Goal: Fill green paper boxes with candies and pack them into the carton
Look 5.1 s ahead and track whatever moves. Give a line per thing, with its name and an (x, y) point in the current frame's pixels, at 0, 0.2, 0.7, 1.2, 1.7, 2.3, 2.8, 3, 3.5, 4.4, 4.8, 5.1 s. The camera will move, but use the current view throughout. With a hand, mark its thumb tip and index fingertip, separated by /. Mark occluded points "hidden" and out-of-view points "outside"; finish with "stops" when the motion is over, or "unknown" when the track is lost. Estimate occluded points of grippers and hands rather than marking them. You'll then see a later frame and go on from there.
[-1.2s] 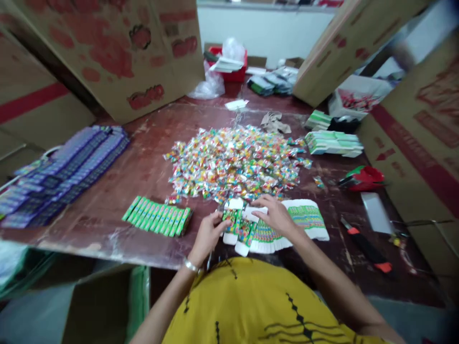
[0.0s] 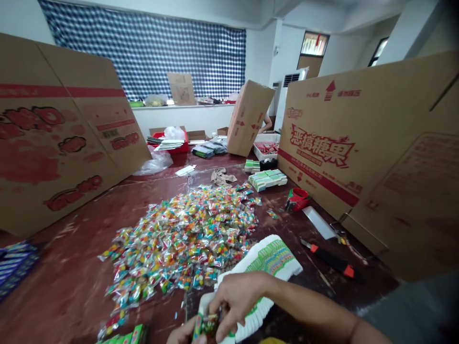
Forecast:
small green paper candy box: (204, 327) (190, 306) (200, 309) (199, 329) (199, 339) (201, 329) (187, 333) outside outside (185, 328) (199, 332) (193, 333)
right hand: outside/(219, 339) (200, 308)/(198, 281) (200, 296)/(196, 279) (197, 300)/(197, 293) (190, 309)/(197, 304) (197, 300)/(206, 307) (200, 333)/(198, 309) (199, 292)/(201, 287) (203, 274)/(203, 275) (190, 297)/(189, 304) (194, 309)/(197, 304) (186, 318)/(193, 307)

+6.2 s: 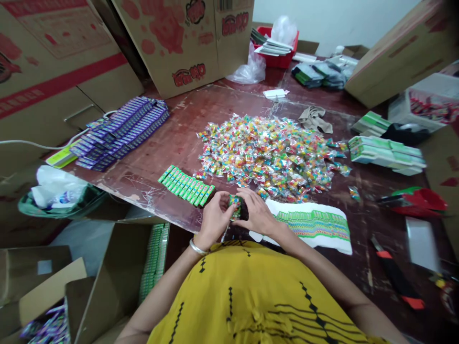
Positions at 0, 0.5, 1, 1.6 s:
small green paper candy box: (236, 207) (211, 198) (195, 193) (190, 186)
row of filled green boxes: (186, 186) (186, 186) (176, 184) (168, 179)
left hand: (234, 204)/(230, 196) (205, 188)/(195, 178) (166, 171)/(160, 171) (139, 183)/(129, 180)
right hand: (235, 222)/(235, 194) (226, 212)/(225, 186) (199, 201)/(198, 177) (183, 149)/(177, 150)

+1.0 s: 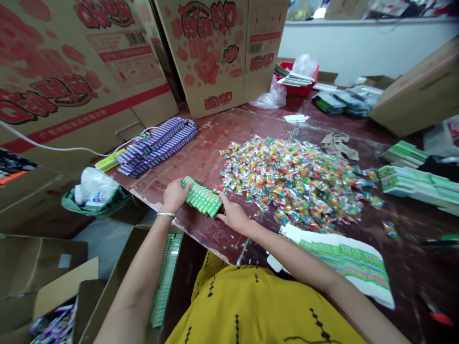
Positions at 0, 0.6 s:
row of filled green boxes: (200, 197) (192, 191)
left hand: (192, 184)/(186, 182) (169, 193)/(160, 189)
right hand: (218, 216)/(220, 192) (211, 166)/(204, 165)

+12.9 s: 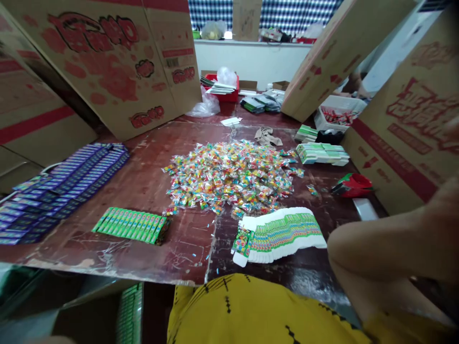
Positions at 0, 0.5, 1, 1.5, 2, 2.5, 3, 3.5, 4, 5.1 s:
small green paper candy box: (244, 241) (244, 241) (244, 241) (245, 241) (246, 233) (240, 233) (236, 225) (234, 231) (235, 234) (229, 237)

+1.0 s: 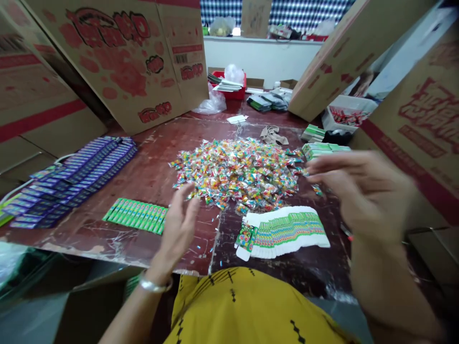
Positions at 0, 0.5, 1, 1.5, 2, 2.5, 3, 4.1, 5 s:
small green paper candy box: (247, 237) (247, 237) (248, 229) (243, 228) (239, 221) (236, 226) (238, 230) (232, 232) (212, 234)
left hand: (204, 205)/(203, 193) (250, 241)/(239, 222) (246, 230)/(242, 230) (236, 230)/(245, 223) (234, 222)/(237, 224) (233, 222)/(226, 207) (235, 227)/(232, 217) (230, 229)/(225, 212) (206, 242)/(206, 231)
right hand: (309, 186)/(302, 177) (254, 218)/(252, 216) (254, 216)/(253, 219) (247, 226)/(241, 209) (244, 220)/(244, 215) (240, 216)/(240, 204) (239, 216)/(240, 217) (229, 212)/(233, 217) (175, 205)/(172, 206)

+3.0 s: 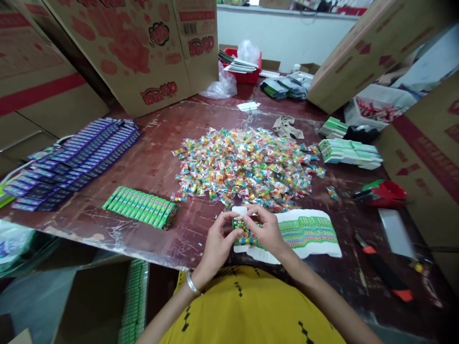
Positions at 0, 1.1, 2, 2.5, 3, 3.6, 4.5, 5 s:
small green paper candy box: (242, 229) (236, 231) (212, 231) (214, 219) (219, 212) (230, 225) (222, 222) (196, 215)
wrapped colorful candy: (178, 197) (178, 197) (175, 198) (209, 190) hidden hidden hidden hidden
left hand: (242, 230)/(238, 218) (235, 231)/(232, 212) (209, 242)/(209, 229) (211, 229)/(211, 221) (220, 222)/(208, 204) (228, 224)/(216, 211) (223, 219)/(216, 208) (199, 218)/(196, 215)
right hand: (246, 218)/(248, 219) (236, 213)/(240, 218) (178, 197)/(175, 198) (208, 189)/(212, 188) (218, 204)/(215, 202) (226, 210)/(231, 207) (229, 244)/(221, 205) (230, 231)/(227, 197)

